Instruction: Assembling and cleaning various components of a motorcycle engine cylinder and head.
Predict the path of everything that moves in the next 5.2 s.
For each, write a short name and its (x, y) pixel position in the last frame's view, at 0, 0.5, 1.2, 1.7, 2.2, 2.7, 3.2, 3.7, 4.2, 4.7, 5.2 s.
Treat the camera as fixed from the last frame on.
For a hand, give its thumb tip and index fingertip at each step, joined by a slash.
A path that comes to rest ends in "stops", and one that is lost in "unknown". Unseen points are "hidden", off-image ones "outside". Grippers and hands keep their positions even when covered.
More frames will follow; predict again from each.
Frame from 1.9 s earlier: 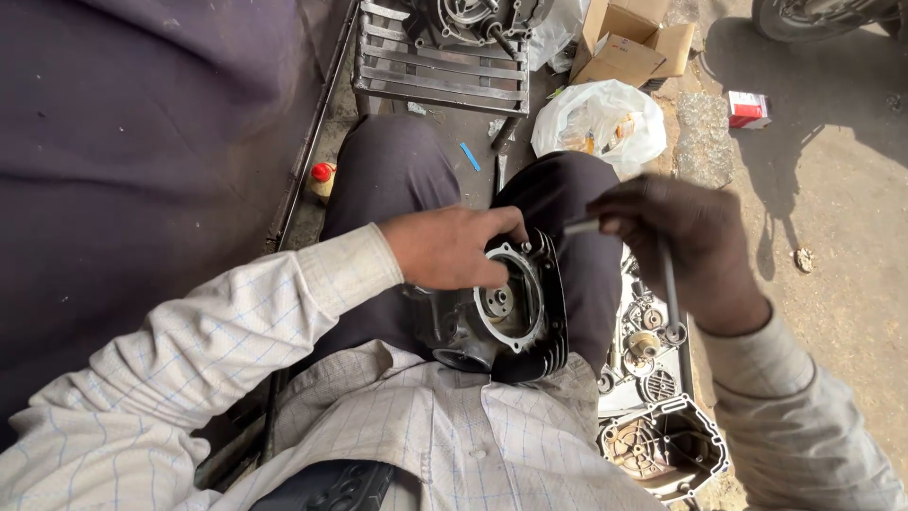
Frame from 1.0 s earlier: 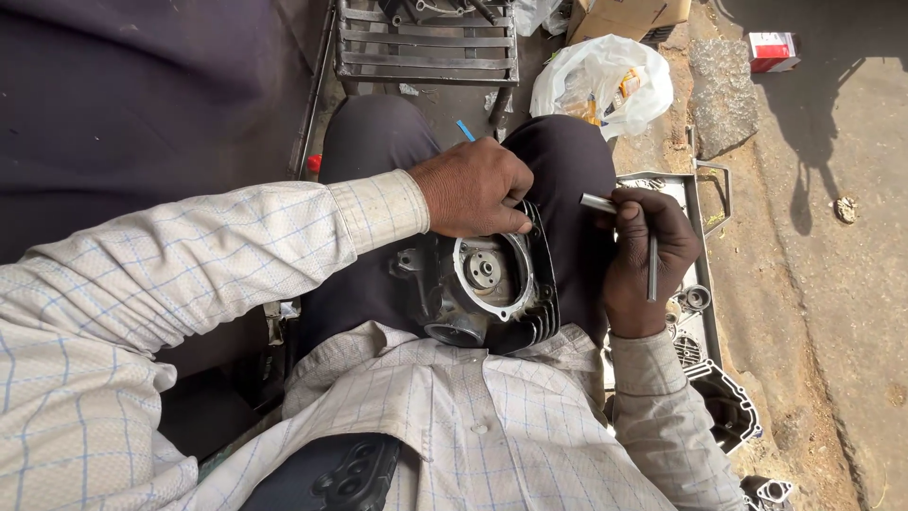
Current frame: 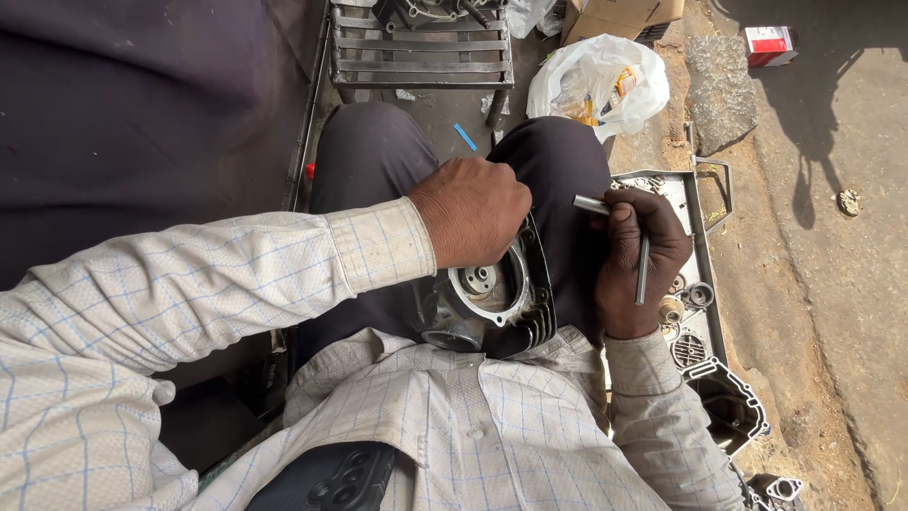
small metal bolt: hidden hidden hidden (531, 149) (541, 144) (357, 79) (519, 132) (529, 140) (540, 149) (553, 159) hidden
grey cleaning rag: hidden hidden hidden hidden hidden (521, 280) (569, 256) (566, 123) (544, 180) (599, 165) (570, 173)
left hand: (495, 221)/(479, 215) (514, 220)/(493, 204) (521, 224)/(496, 194) (531, 130)/(535, 147) (526, 144)/(554, 134) (369, 81)/(380, 83) (509, 130)/(518, 124) (555, 143)/(541, 166) (535, 189)/(528, 178) (540, 170)/(544, 146) (545, 180)/(555, 159)
right hand: (617, 201)/(608, 196) (621, 200)/(613, 196) (629, 202)/(619, 197) (602, 232)/(600, 227) (552, 244)/(550, 236) (537, 317)/(548, 305) (582, 256)/(582, 251) (550, 197)/(569, 161) (561, 210)/(558, 187) (645, 150)/(661, 122) (567, 190)/(575, 178)

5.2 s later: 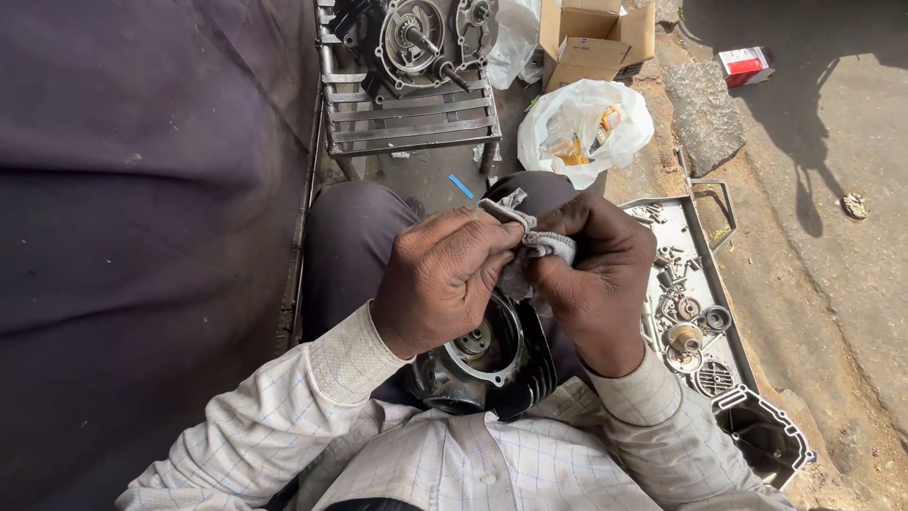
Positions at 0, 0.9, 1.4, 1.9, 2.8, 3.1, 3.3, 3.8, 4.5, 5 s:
small metal bolt: hidden hidden (501, 235) (498, 242) (502, 251) (503, 254) (498, 252) hidden hidden hidden
grey cleaning rag: (536, 238) (512, 231) (540, 261) (534, 265) (516, 247) (519, 268) (549, 260) (512, 247) (506, 240) (513, 252)
left hand: (511, 251)/(515, 233) (498, 251)/(494, 233) (488, 247)/(495, 226) (496, 257)/(507, 230) (501, 261)/(508, 247) (493, 265)/(500, 248) (486, 263)/(489, 243) (483, 241)/(491, 232) (509, 275)/(516, 262) (502, 269)/(502, 254)
right hand: (537, 254)/(540, 244) (522, 254)/(524, 229) (548, 237)/(566, 196) (508, 255)/(518, 244) (519, 258)/(526, 252) (533, 249)/(531, 251) (618, 212)/(606, 228) (529, 281)/(525, 230) (533, 252)/(543, 255) (529, 275)/(529, 252)

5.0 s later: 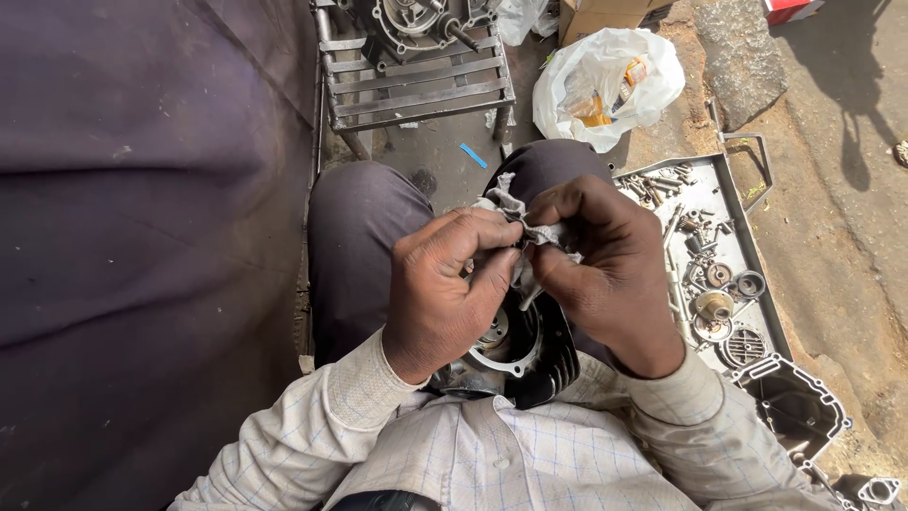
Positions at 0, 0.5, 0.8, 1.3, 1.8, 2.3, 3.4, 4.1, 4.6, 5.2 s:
small metal bolt: hidden hidden (516, 234) (469, 226) (423, 218) (431, 240) (413, 243) (400, 244) hidden hidden
grey cleaning rag: (525, 230) (520, 225) (551, 230) (511, 226) (760, 220) hidden hidden hidden hidden hidden
left hand: (513, 250)/(513, 234) (518, 251)/(519, 246) (504, 248)/(506, 236) (501, 248)/(504, 236) (412, 221)/(416, 202) (422, 244)/(438, 230) (407, 252)/(423, 240) (402, 257)/(424, 237) (415, 253)/(435, 237) (406, 259)/(427, 229)
right hand: (543, 255)/(542, 231) (535, 247)/(554, 241) (584, 226)/(589, 210) (535, 250)/(537, 245) (785, 247)/(774, 243) (629, 259)/(635, 201) (569, 283)/(555, 269) (528, 276)/(524, 265) (520, 294)/(520, 269) (678, 295)/(687, 302)

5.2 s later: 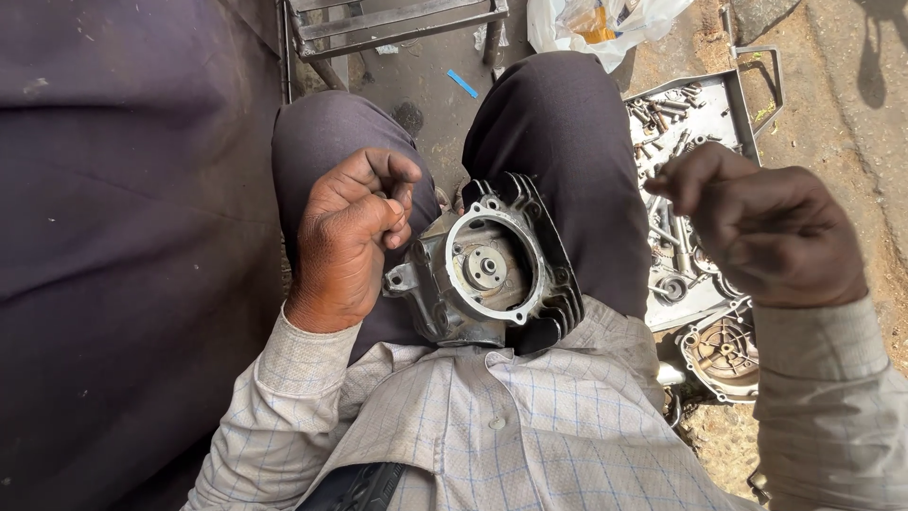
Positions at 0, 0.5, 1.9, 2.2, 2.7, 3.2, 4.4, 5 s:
small metal bolt: hidden (371, 195) (248, 228) hidden hidden hidden hidden hidden
clear plastic packet with red label: hidden hidden (542, 145) (580, 116) outside outside (523, 6) (483, 70)
left hand: (391, 212)/(413, 178) (393, 203)/(405, 170) (284, 205)/(278, 194) (253, 149)/(257, 160) outside/(511, 1) outside (481, 7)/(487, 46) (509, 103)/outside
right hand: (689, 246)/(699, 254) (625, 230)/(624, 212) (540, 145)/(547, 140) (628, 91)/(628, 78) outside (575, 89)/(562, 84) (543, 59)/(538, 18) (591, 32)/(554, 18)

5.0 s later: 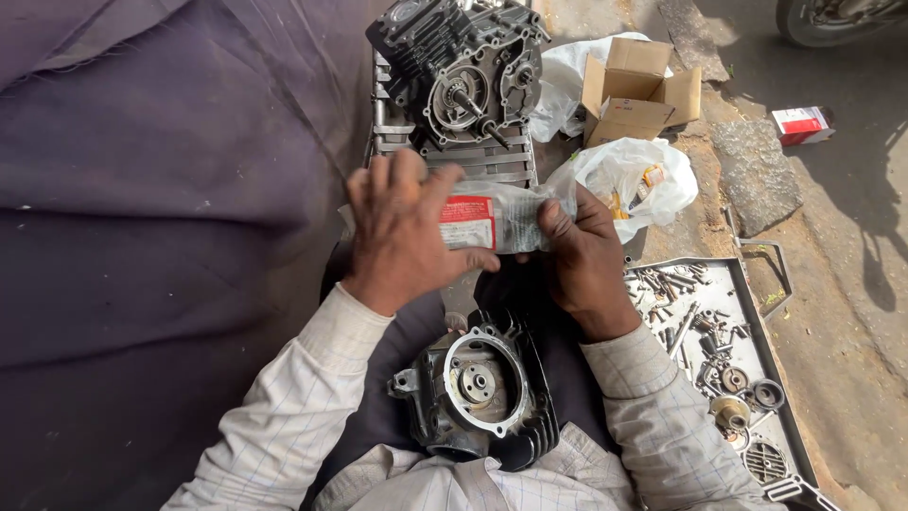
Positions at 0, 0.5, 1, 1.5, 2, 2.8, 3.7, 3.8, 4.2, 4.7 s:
clear plastic packet with red label: (475, 220) (494, 220) (491, 234) (497, 215) (498, 236) (410, 217) (458, 201) (434, 197) (449, 227) (466, 280)
clear plastic inner sleeve: hidden hidden hidden hidden hidden hidden (506, 198) (527, 188) (550, 168) (538, 174)
pair of black timing chain guides: hidden hidden hidden hidden hidden hidden (492, 197) (526, 190) (546, 171) (535, 177)
left hand: (493, 243)/(442, 166) (469, 225)/(439, 225) (496, 242)/(463, 240) (479, 233)/(462, 218) (475, 261)/(464, 243) (378, 180)/(353, 150) (392, 165)/(388, 161) (377, 157)/(370, 158) (424, 168)/(403, 146) (468, 180)/(466, 171)
right hand: (550, 203)/(529, 192) (564, 193)/(523, 201) (528, 206)/(511, 214) (510, 234)/(518, 196) (499, 258)/(499, 219) (477, 252)/(482, 247) (514, 203)/(515, 187) (558, 185)/(556, 173) (638, 174)/(608, 158) (633, 173)/(588, 159)

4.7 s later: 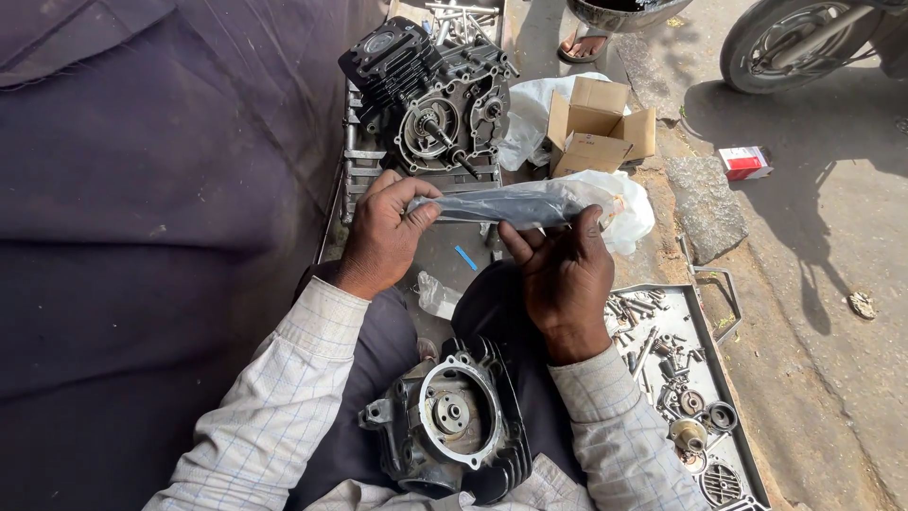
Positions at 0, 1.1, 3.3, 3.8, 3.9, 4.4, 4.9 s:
clear plastic inner sleeve: (508, 204) (471, 192) (693, 361) (449, 193) (445, 192) (476, 225) (434, 233)
pair of black timing chain guides: (505, 207) (472, 198) hidden (455, 204) (452, 204) (460, 173) (400, 184)
left hand: (439, 209)/(436, 199) (387, 176)/(396, 184) (590, 400)/(587, 381) (395, 138)/(406, 143) (390, 137)/(396, 143) (457, 194)/(441, 194) (385, 150)/(387, 157)
right hand: (599, 206)/(556, 191) (575, 209)/(558, 192) (624, 395)/(634, 383) (461, 258)/(469, 221) (450, 254)/(455, 227) (459, 232)/(451, 214) (425, 272)/(435, 236)

